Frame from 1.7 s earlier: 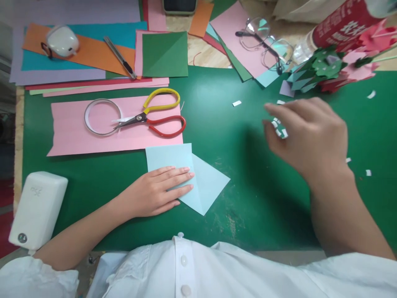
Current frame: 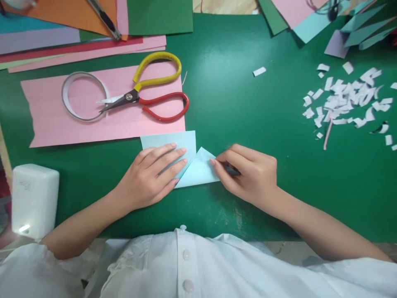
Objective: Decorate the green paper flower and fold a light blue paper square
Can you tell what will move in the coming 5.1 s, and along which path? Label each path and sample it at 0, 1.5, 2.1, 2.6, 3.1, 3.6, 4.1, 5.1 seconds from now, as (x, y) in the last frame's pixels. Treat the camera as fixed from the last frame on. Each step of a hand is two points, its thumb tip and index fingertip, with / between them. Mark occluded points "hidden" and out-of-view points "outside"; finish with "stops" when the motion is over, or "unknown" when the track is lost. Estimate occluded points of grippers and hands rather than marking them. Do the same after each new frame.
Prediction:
light blue paper square: (201, 171) (205, 165) (208, 167) (206, 169) (203, 168) (211, 173) (200, 146) (206, 153)
left hand: (175, 176)/(186, 162) (191, 197)/(203, 176) (194, 201)/(206, 180) (178, 200)/(189, 184) (162, 202)/(173, 187) (170, 194)/(181, 175) (183, 166)/(193, 160) (185, 190)/(192, 172)
right hand: (214, 158)/(219, 166) (208, 185)/(208, 181) (216, 194)/(217, 179) (224, 193)/(233, 176) (234, 186)/(235, 177) (241, 165)/(240, 171) (220, 157)/(227, 162) (226, 155)/(225, 158)

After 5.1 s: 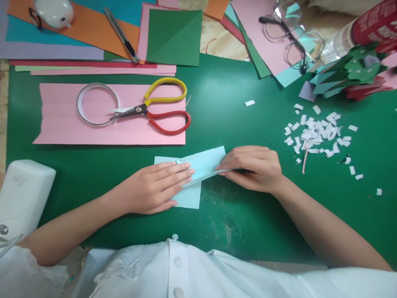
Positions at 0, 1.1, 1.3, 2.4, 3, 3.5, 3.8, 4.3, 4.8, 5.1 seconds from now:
left hand: (179, 200)/(188, 183) (181, 195)/(195, 182) (180, 195)/(195, 181) (193, 203)/(204, 175) (193, 200)/(203, 175) (186, 200)/(190, 180) (173, 198)/(177, 184) (170, 193)/(178, 185) (173, 183)/(178, 183) (178, 187)/(185, 192)
right hand: (219, 170)/(219, 173) (212, 155)/(219, 158) (213, 155)/(219, 158) (217, 151)/(227, 149) (209, 186)/(204, 173) (213, 185)/(223, 171) (213, 181)/(223, 172) (214, 174)/(222, 151) (222, 169)/(224, 153) (223, 174)/(216, 173)

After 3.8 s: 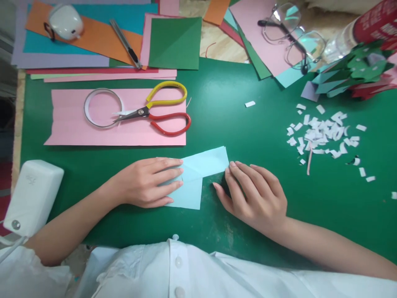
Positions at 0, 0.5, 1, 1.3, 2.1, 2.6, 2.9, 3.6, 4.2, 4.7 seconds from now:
light blue paper square: (205, 163) (205, 164) (205, 165) (205, 172) (202, 179) (202, 180) (204, 175) (202, 167) (203, 165) (205, 166)
left hand: (174, 198)/(178, 184) (171, 193)/(179, 185) (174, 183)/(179, 183) (179, 187)/(185, 192) (181, 196)/(194, 173) (179, 203)/(194, 184) (180, 205)/(195, 182) (188, 204)/(203, 183) (188, 202)/(203, 179) (189, 204)/(202, 180)
right hand: (214, 182)/(224, 173) (215, 175)/(222, 151) (222, 169)/(224, 154) (224, 175)/(216, 173) (226, 198)/(216, 192) (218, 199)/(209, 192) (218, 186)/(215, 186) (211, 160)/(216, 163) (213, 157)/(215, 158) (215, 156)/(216, 153)

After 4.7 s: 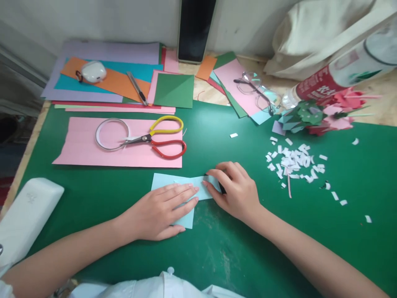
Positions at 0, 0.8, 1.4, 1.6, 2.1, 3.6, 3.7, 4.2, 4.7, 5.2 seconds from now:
light blue paper square: (198, 187) (200, 185) (196, 189) (195, 188) (195, 190) (195, 188) (194, 189) (195, 189) (196, 191) (197, 200)
left hand: (184, 227)/(196, 201) (189, 232)/(198, 201) (179, 226)/(188, 202) (173, 225)/(180, 203) (171, 221)/(175, 205) (170, 214)/(174, 206) (172, 211)/(174, 205) (181, 198)/(187, 184) (177, 207)/(187, 198) (173, 226)/(186, 207)
right hand: (207, 179)/(208, 175) (206, 208)/(198, 198) (208, 211)/(202, 197) (215, 210)/(210, 198) (218, 206)/(216, 199) (213, 207)/(214, 202) (213, 206)/(214, 201) (199, 197)/(202, 172) (206, 204)/(201, 204) (209, 222)/(211, 221)

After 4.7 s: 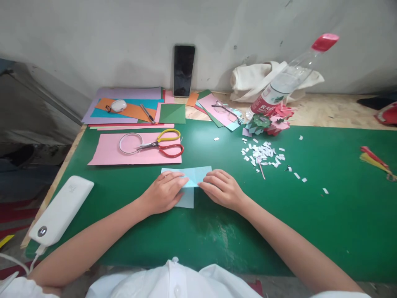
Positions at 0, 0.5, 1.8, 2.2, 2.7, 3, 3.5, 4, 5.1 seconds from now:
light blue paper square: (195, 176) (196, 186) (195, 180) stops
left hand: (182, 191)/(188, 182) (180, 208)/(189, 192) (188, 216)/(193, 195) (187, 212)/(194, 195) (188, 215)/(195, 196) (190, 218)/(196, 196) (193, 219)/(200, 195) (194, 220)/(199, 194) (180, 211)/(181, 196)
right hand: (203, 185)/(199, 185) (207, 200)/(208, 201) (201, 184)/(206, 188) (201, 184)/(205, 189) (204, 184)/(211, 187) (210, 183)/(217, 187) (210, 183)/(216, 188) (204, 201)/(200, 195) (210, 197)/(214, 193)

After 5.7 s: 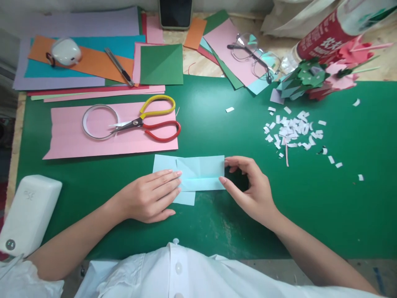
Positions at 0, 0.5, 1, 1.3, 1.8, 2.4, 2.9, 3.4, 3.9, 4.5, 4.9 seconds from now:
light blue paper square: (200, 173) (213, 162) (195, 186) (193, 201) (202, 182) (199, 178) (198, 178) (197, 178) (197, 177) (201, 177) (201, 176)
left hand: (176, 209)/(179, 191) (175, 202)/(186, 195) (176, 209)/(188, 199) (177, 206)/(186, 204) (175, 190)/(187, 184) (176, 193)/(183, 186) (178, 202)/(191, 191) (180, 203)/(191, 192) (184, 216)/(196, 190) (191, 218)/(199, 189) (196, 221)/(200, 188)
right hand: (221, 175)/(224, 162) (229, 178)/(225, 177) (212, 205)/(201, 202) (207, 195)/(208, 203) (209, 200)/(209, 206) (204, 181)/(206, 184) (201, 177)/(204, 182) (200, 176)/(205, 181) (201, 176)/(206, 181) (211, 175)/(215, 178) (214, 174)/(216, 178)

